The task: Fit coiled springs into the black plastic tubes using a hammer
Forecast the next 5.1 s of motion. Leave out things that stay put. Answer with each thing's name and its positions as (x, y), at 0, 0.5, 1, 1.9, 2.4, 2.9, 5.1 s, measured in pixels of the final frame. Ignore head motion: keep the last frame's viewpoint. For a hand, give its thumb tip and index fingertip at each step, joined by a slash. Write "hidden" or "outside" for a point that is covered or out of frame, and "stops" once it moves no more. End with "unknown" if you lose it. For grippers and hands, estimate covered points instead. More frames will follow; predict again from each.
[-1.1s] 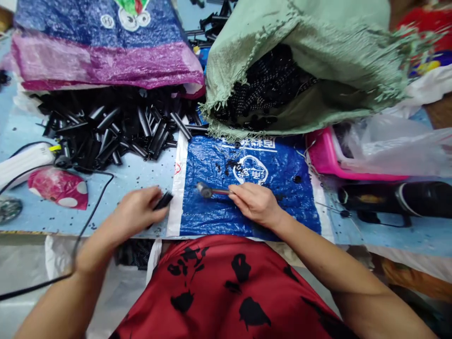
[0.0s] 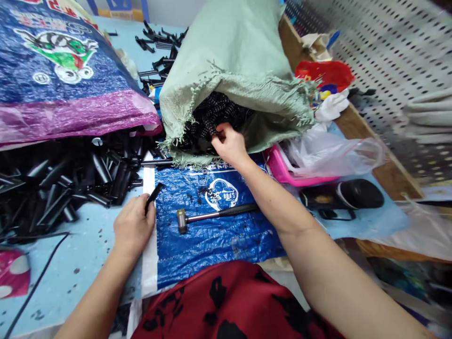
small hammer with black grip: (216, 215) (216, 215) (216, 215) (216, 215) (214, 216) (193, 246) hidden
black plastic tube: (153, 197) (169, 201) (192, 210) (186, 225) (166, 220) (166, 222) hidden
black and silver coiled spring: (218, 136) (223, 197) (204, 203) (191, 231) hidden hidden hidden
left hand: (155, 200)/(154, 196) (174, 198)/(170, 195) (207, 214)/(199, 210) (193, 220)/(190, 214) (171, 227)/(165, 221) (174, 228)/(161, 225) (181, 247)/(178, 235)
right hand: (216, 139)/(216, 133) (229, 169)/(211, 182) (212, 188)/(194, 187) (185, 254)/(186, 210) (215, 221)/(209, 216) (188, 252)/(185, 244) unknown

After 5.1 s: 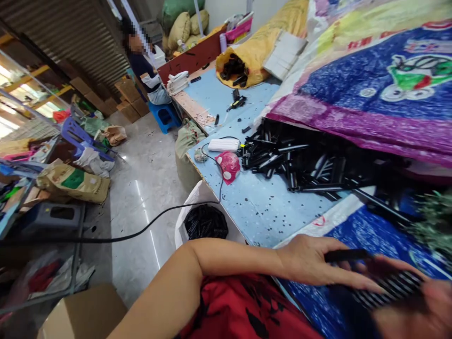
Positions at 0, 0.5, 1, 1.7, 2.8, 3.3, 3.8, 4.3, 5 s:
black plastic tube: (347, 256) (360, 257) (382, 265) (331, 239) hidden hidden hidden hidden hidden
black plastic tube: hidden hidden hidden hidden hidden hidden (347, 215) (411, 260) (414, 273)
black and silver coiled spring: hidden hidden hidden hidden hidden hidden outside outside (439, 305)
left hand: (375, 285)/(361, 268) (392, 288)/(364, 271) (402, 269)/(384, 269) (337, 252)/(331, 241) (331, 197)/(325, 194) (331, 190)/(325, 190) (369, 221)/(351, 206) (444, 281)/(411, 273) (430, 270)/(401, 279)

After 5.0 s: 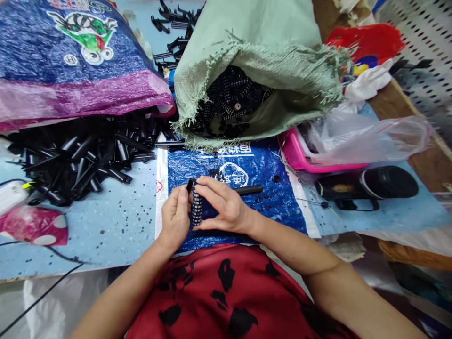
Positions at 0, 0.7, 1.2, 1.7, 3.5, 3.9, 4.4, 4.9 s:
small hammer with black grip: (237, 191) (237, 191) (223, 197) (201, 202) (237, 193) stops
black plastic tube: (190, 193) (193, 198) (165, 199) (168, 206) hidden hidden hidden hidden
black plastic tube: hidden hidden hidden hidden hidden (172, 196) (195, 187) (188, 193)
black and silver coiled spring: hidden hidden hidden hidden (214, 116) (228, 168) (205, 179) (195, 208)
left hand: (187, 189)/(194, 198) (193, 198)/(192, 193) (177, 199)/(172, 194) (180, 206)/(169, 203) unknown
right hand: (195, 228)/(198, 183) (196, 231)/(195, 188) (214, 199)/(213, 192) (204, 207)/(196, 200) (211, 114)/(215, 113) (231, 141)/(216, 155) (210, 170)/(195, 165) (195, 229)/(196, 186)

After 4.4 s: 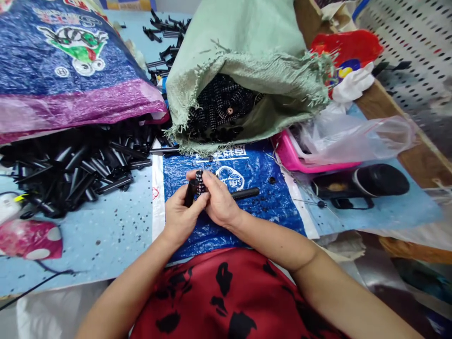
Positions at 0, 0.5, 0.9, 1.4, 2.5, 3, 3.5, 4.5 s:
small hammer with black grip: (233, 196) (233, 196) (233, 196) (210, 200) (202, 210) (207, 205) stops
black plastic tube: (190, 193) (183, 200) (187, 205) (168, 207) hidden hidden hidden hidden
black and silver coiled spring: (200, 185) (190, 215) (189, 214) hidden hidden hidden hidden hidden
black plastic tube: hidden hidden hidden hidden hidden (128, 192) (143, 203) (180, 203)
black and silver coiled spring: hidden hidden hidden hidden hidden hidden (224, 160) (191, 207)
left hand: (206, 196)/(199, 192) (180, 196)/(190, 200) (194, 201)/(190, 198) (173, 212)/(167, 208) (116, 195)/(116, 202) (135, 195)/(129, 199) (151, 194)/(149, 191) (190, 199)/(189, 202)
right hand: (204, 176)/(190, 171) (191, 236)/(190, 193) (184, 232)/(186, 188) (211, 205)/(206, 202) (195, 200)/(196, 194) (207, 128)/(214, 114) (222, 148)/(216, 147) (193, 227)/(191, 186)

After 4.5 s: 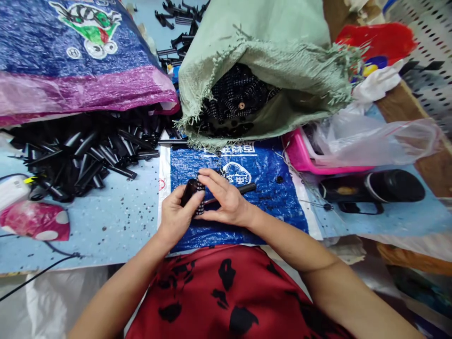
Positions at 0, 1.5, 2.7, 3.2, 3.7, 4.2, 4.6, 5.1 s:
small hammer with black grip: (215, 200) (189, 217) (219, 195) stops
black plastic tube: (189, 194) (170, 200) hidden hidden hidden hidden hidden hidden
black plastic tube: hidden hidden (129, 181) (171, 196) (189, 189) (190, 194) (194, 193) (188, 199)
black and silver coiled spring: hidden hidden hidden (235, 166) (226, 183) (202, 197) (200, 203) (196, 207)
left hand: (200, 191)/(198, 194) (178, 207)/(166, 204) (141, 182)/(135, 188) (176, 184)/(177, 181) (204, 187)/(202, 188) (202, 192)/(199, 197) (195, 189)/(199, 187) (193, 192)/(193, 191)
right hand: (201, 219)/(204, 178) (182, 226)/(180, 219) (214, 110)/(217, 101) (246, 135)/(230, 154) (228, 157)/(211, 166) (201, 220)/(208, 174) (196, 224)/(199, 188) (195, 229)/(190, 189)

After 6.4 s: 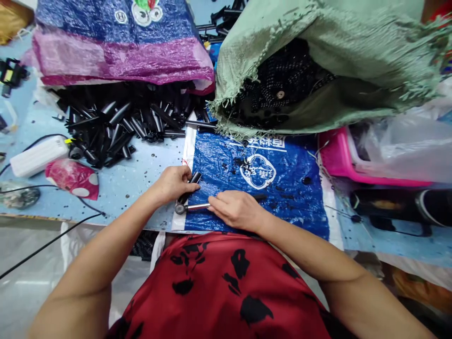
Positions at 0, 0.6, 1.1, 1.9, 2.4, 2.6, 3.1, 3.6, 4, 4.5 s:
small hammer with black grip: (219, 204) (241, 184) stops
black plastic tube: hidden hidden (177, 134) (172, 158) (210, 176) (222, 171) (218, 177) (216, 179) (202, 189) (197, 193)
black and silver coiled spring: hidden hidden hidden (299, 118) (263, 167) (252, 172) (228, 181) (233, 193) (211, 194) (206, 197)
left hand: (200, 187)/(189, 184) (198, 133)/(203, 125) (177, 144)/(177, 136) (176, 154)/(171, 148) (219, 170)/(216, 172) (239, 173)/(230, 172) (235, 181)/(226, 181) (216, 167)/(221, 185) (219, 188)/(214, 188) (211, 195)/(211, 197)
right hand: (213, 210)/(210, 206) (242, 159)/(240, 155) (276, 107)/(274, 101) (305, 119)/(292, 114) (274, 142)/(249, 152) (265, 150)/(241, 158) (247, 188)/(242, 151) (223, 219)/(245, 168) (216, 203)/(219, 164) (225, 159)/(217, 161)

